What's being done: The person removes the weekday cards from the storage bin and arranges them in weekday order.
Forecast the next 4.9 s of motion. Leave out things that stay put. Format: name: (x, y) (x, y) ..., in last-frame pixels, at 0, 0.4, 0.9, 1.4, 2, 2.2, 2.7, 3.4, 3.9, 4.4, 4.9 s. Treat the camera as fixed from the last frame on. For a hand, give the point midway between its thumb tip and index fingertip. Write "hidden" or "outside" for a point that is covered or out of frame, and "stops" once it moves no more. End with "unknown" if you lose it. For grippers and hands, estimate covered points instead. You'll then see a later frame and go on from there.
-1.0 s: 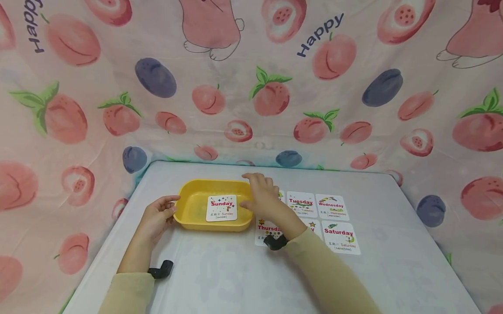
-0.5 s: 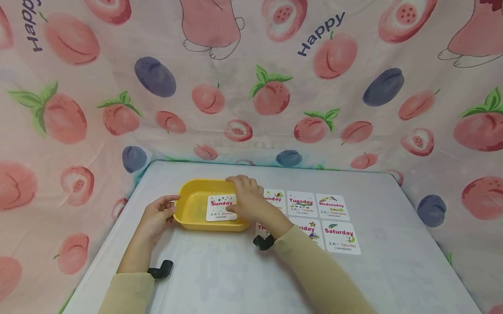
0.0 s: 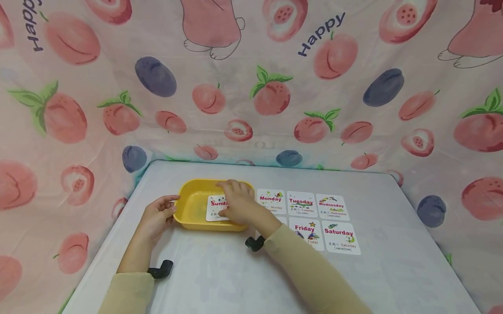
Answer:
right hand: (218, 198) (218, 200) (218, 201) (222, 202) (222, 205) (221, 206) (221, 208) (222, 211) (223, 208) (224, 202) (225, 200)

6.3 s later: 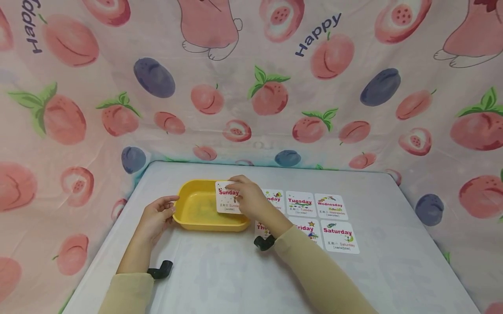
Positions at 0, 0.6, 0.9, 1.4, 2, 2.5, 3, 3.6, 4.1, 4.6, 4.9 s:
white Sunday flashcard: (231, 197) (240, 197) (247, 198) (258, 204) (268, 214) (270, 229) (272, 241) (271, 252) (269, 260) (269, 265) (269, 265)
right hand: (233, 192) (244, 191) (251, 192) (264, 199) (272, 209) (276, 222) (276, 234) (273, 246) (272, 254) (272, 259) (272, 260)

